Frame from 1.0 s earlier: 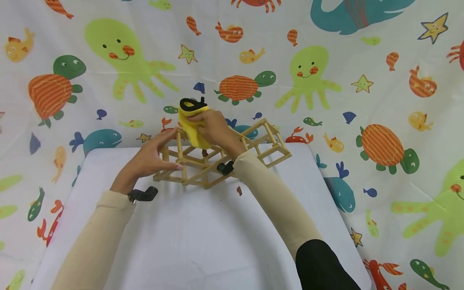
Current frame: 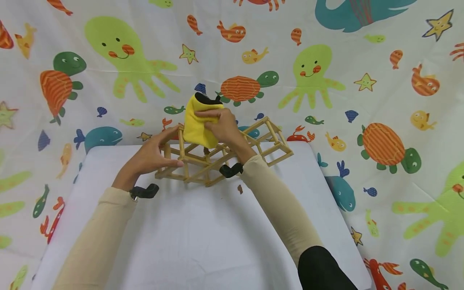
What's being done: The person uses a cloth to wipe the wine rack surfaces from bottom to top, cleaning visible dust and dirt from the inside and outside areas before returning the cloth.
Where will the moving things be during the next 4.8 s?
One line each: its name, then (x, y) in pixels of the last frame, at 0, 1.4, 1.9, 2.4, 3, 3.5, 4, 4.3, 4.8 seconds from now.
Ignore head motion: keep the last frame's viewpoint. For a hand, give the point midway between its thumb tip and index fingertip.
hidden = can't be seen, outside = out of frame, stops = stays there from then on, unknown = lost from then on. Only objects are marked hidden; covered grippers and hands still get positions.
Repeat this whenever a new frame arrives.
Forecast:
yellow cloth with black trim: (201, 120) (216, 99) (212, 108) (205, 125) (206, 118) (204, 118) (203, 119) (202, 119) (200, 135)
right hand: (193, 122) (210, 101) (208, 110) (203, 123) (206, 117) unknown

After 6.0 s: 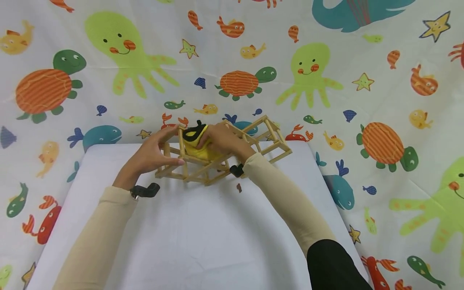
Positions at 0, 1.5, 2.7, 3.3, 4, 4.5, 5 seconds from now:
yellow cloth with black trim: (197, 141) (207, 132) (199, 143) (201, 142) (202, 145) (196, 117) (163, 119)
left hand: (177, 143) (177, 145) (178, 145) (177, 145) (179, 147) (165, 152) (157, 173)
right hand: (201, 144) (204, 136) (201, 146) (203, 147) (204, 148) (189, 122) (158, 126)

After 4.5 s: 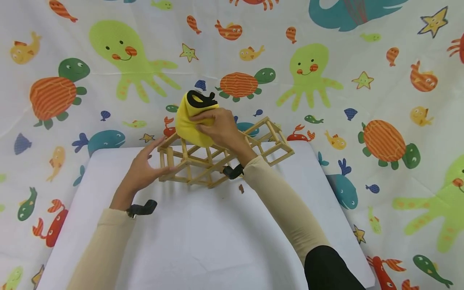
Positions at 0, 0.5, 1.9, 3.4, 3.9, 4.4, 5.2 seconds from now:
yellow cloth with black trim: (195, 118) (163, 120) (152, 116) (154, 154) (173, 135) (201, 127) (195, 139)
left hand: (166, 152) (158, 173) (156, 171) (157, 173) (156, 169) stops
right hand: (188, 123) (158, 127) (148, 124) (154, 158) (175, 133) (195, 134) (193, 148)

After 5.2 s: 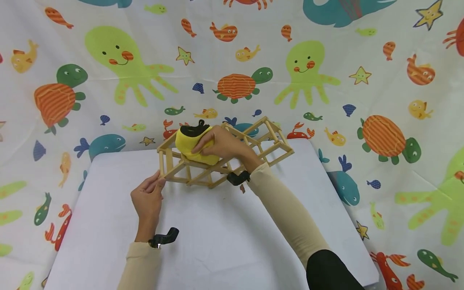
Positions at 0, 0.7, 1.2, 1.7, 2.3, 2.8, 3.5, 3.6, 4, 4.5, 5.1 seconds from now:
yellow cloth with black trim: (195, 143) (265, 119) (271, 135) (272, 137) (271, 140) (273, 145) (263, 161) (260, 166) (252, 178) (279, 165) (257, 187)
wooden lattice wine rack: (224, 155) (224, 155) (224, 153) (224, 153) (222, 145) (224, 146) (224, 149) (225, 151) (227, 154) (232, 160) (233, 162)
left hand: (157, 174) (152, 160) (179, 157) (177, 154) (176, 140) (177, 135) (179, 126) (180, 124) (183, 121) (210, 150) (209, 144)
right hand: (192, 151) (258, 121) (268, 134) (269, 138) (268, 140) (270, 146) (261, 164) (257, 169) (252, 180) (277, 163) (258, 187)

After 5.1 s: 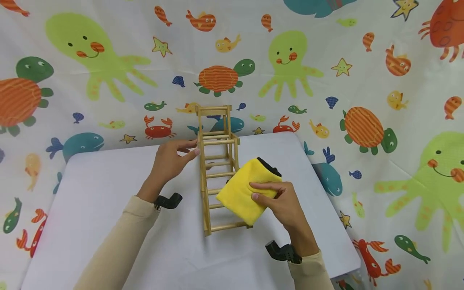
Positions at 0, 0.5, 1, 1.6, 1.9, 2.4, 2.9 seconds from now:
yellow cloth with black trim: (248, 190) (252, 160) (230, 139) (230, 145) (225, 150) (260, 120) (255, 129)
wooden lattice wine rack: (220, 165) (221, 167) (220, 166) (212, 166) (206, 165) (206, 164) (204, 158)
left hand: (193, 148) (199, 188) (200, 193) (169, 170) (157, 155) (176, 179) (167, 172)
right hand: (249, 190) (252, 158) (228, 139) (227, 146) (224, 151) (254, 122) (252, 126)

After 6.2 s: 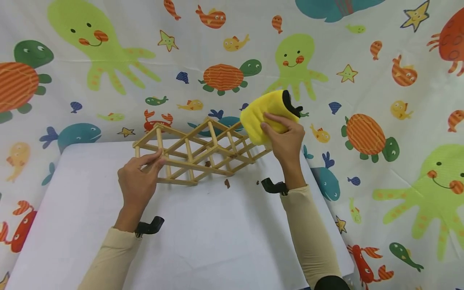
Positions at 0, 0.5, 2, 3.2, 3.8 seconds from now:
yellow cloth with black trim: (269, 116) (255, 152) (244, 151) (245, 155) (249, 164)
right hand: (259, 119) (253, 151) (235, 156) (239, 160) (244, 166)

